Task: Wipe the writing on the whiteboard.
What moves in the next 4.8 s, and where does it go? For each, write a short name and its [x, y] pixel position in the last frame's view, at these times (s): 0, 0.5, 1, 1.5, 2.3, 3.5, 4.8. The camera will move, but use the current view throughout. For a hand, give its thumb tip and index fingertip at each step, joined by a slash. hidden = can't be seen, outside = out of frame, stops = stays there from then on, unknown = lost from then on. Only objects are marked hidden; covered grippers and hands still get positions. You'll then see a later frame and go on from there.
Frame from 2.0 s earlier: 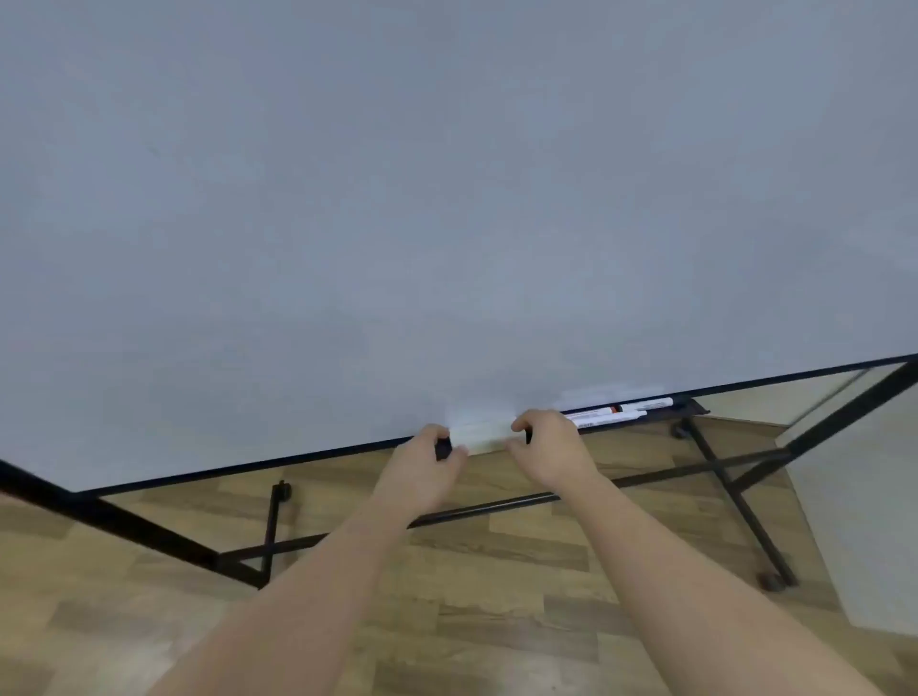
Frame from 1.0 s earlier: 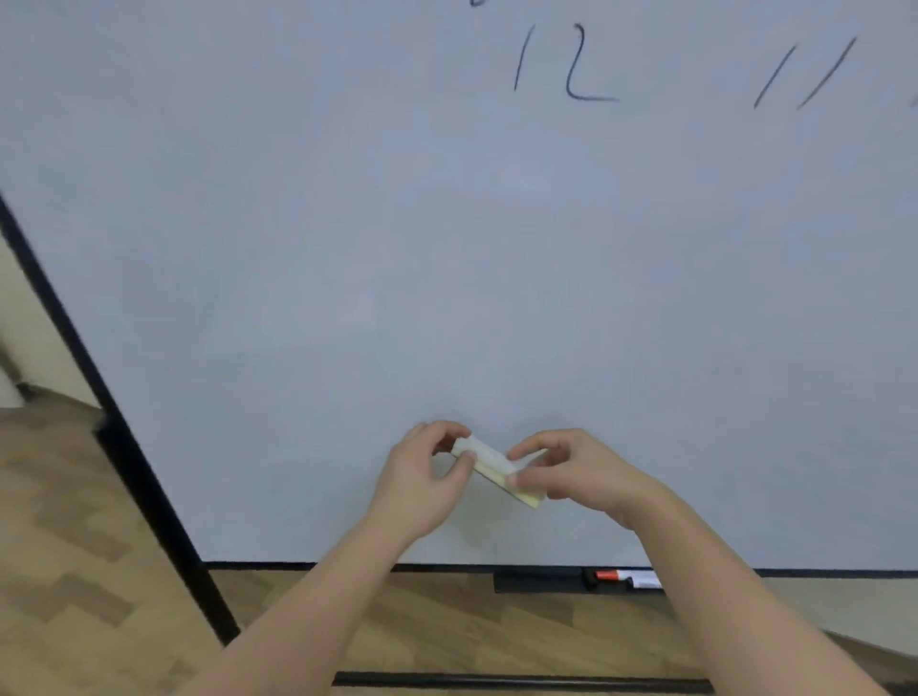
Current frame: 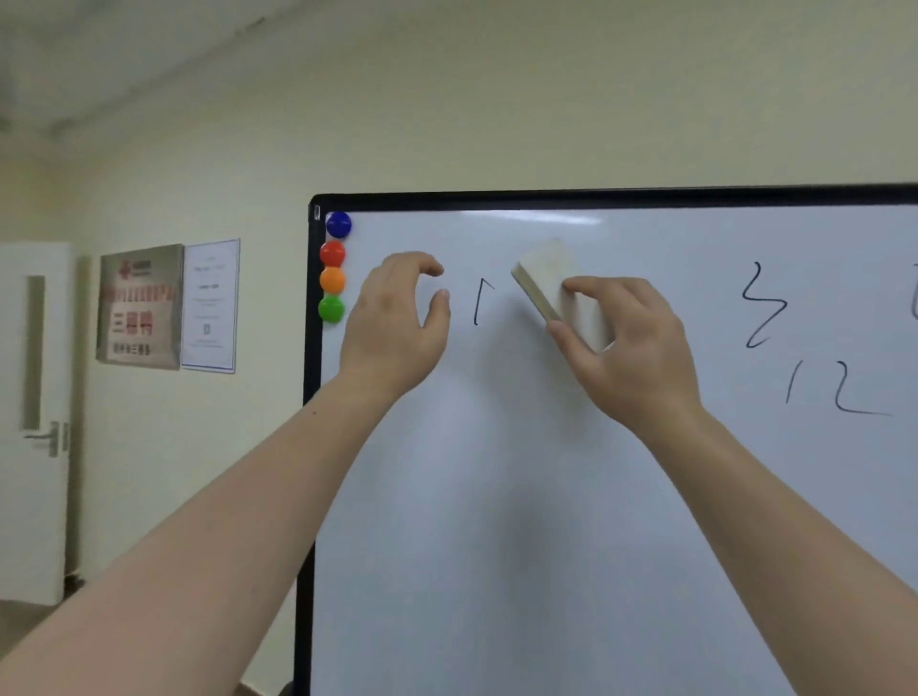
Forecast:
white rectangular whiteboard eraser: [562, 297] [480, 322] [483, 319] [625, 263] [774, 265] [784, 395] outside
left hand: [438, 295]/[435, 272] [428, 234]/[435, 224] [426, 238]/[434, 226] [457, 241]/[447, 221] [570, 242]/[552, 222] [718, 259]/[701, 226] [780, 258]/[758, 227]
right hand: [557, 323]/[570, 285] [485, 345]/[487, 319] [484, 343]/[488, 318] [615, 288]/[627, 258] [763, 288]/[777, 259] [791, 421]/[788, 392] outside

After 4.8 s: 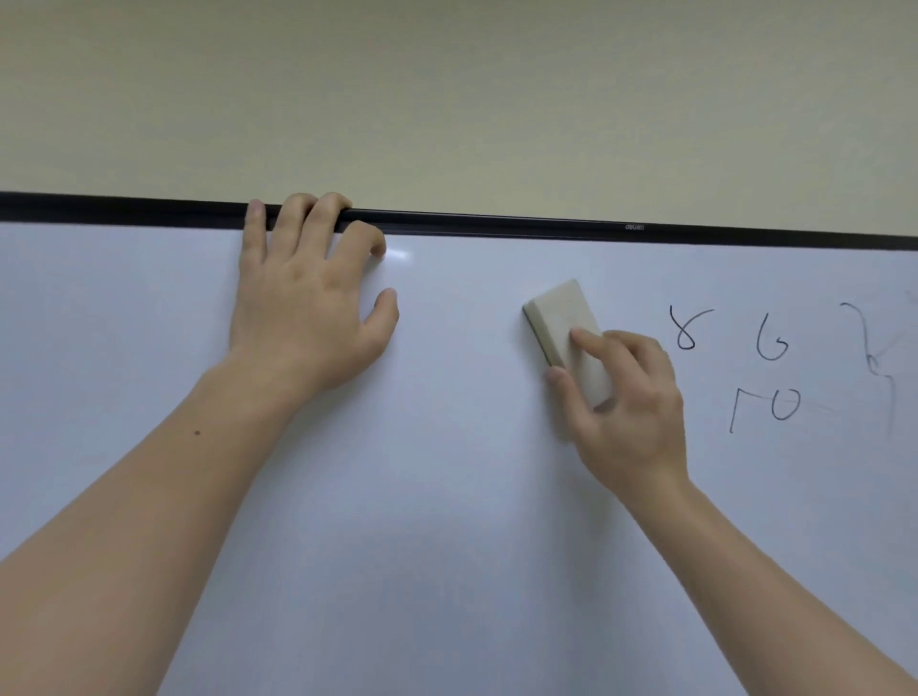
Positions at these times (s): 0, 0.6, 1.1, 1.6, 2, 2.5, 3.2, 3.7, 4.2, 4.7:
white rectangular whiteboard eraser: [572, 342] [584, 422] [687, 332] [727, 328] [681, 419] [802, 326] [841, 368] [875, 399] [832, 386] outside
left hand: [384, 293]/[367, 256] [487, 307]/[477, 253] [592, 292]/[576, 249] [611, 281]/[590, 249] [642, 287]/[621, 253] [689, 294]/[659, 259] [720, 297]/[697, 264] [784, 299]/[767, 264] [787, 282]/[774, 264] [789, 285]/[773, 262]
right hand: [561, 369]/[575, 335] [590, 448]/[591, 415] [674, 351]/[687, 321] [719, 350]/[728, 322] [693, 441]/[687, 413] [792, 346]/[806, 320] [828, 385]/[839, 362] [876, 422]/[879, 398] [834, 410]/[834, 383] outside

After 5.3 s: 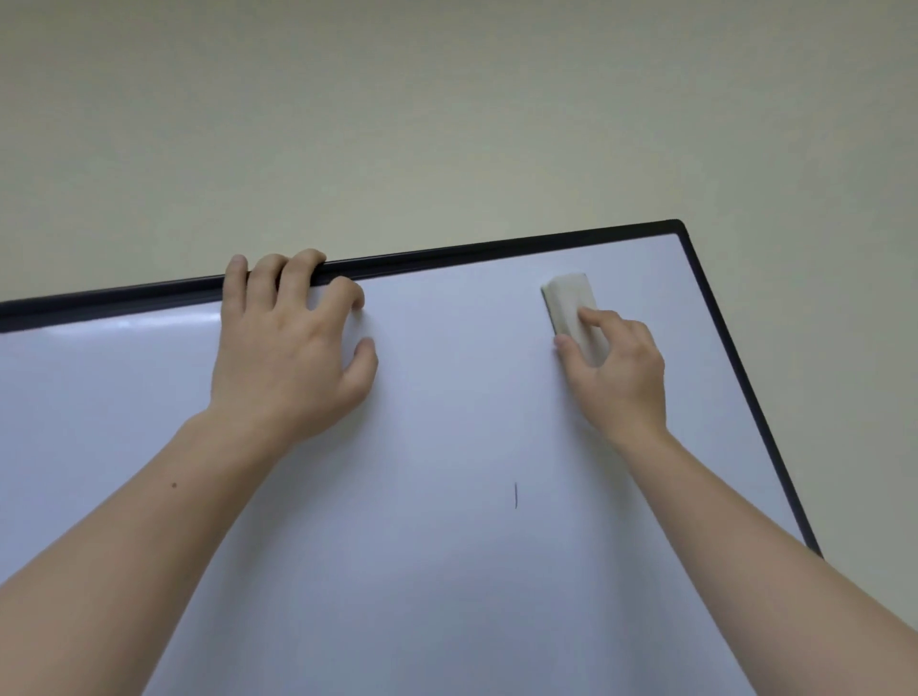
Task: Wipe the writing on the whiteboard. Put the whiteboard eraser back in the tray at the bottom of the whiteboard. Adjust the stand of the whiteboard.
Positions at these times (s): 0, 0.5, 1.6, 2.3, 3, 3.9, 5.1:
white rectangular whiteboard eraser: [577, 319] [459, 443] [422, 510] outside outside outside outside
left hand: [359, 342]/[341, 310] [378, 374]/[362, 339] outside unknown
right hand: [567, 334]/[584, 307] [458, 490]/[466, 449] [244, 671]/[286, 607] unknown

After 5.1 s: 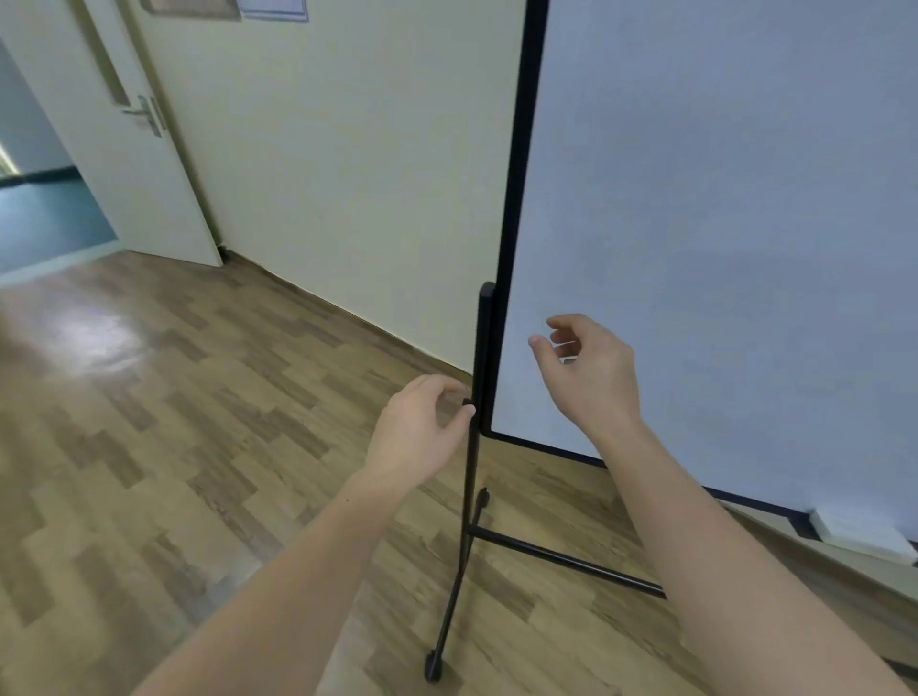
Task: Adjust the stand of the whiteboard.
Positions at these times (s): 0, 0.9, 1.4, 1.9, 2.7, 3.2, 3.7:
black-framed whiteboard on wheeled stand: [760, 215] [760, 215] [751, 248] [735, 232] [704, 198] [701, 190] [705, 179]
left hand: [468, 406]/[461, 385] [480, 343]/[482, 315] [486, 337]/[493, 318] [494, 302]/[502, 287] [516, 248]/[524, 239] [521, 236]/[531, 228] [522, 227]/[530, 220]
right hand: [539, 332]/[549, 320] [502, 212]/[523, 221] [495, 201]/[513, 216] [504, 180]/[519, 191] [532, 145]/[544, 153] [539, 138]/[549, 145] [537, 134]/[548, 139]

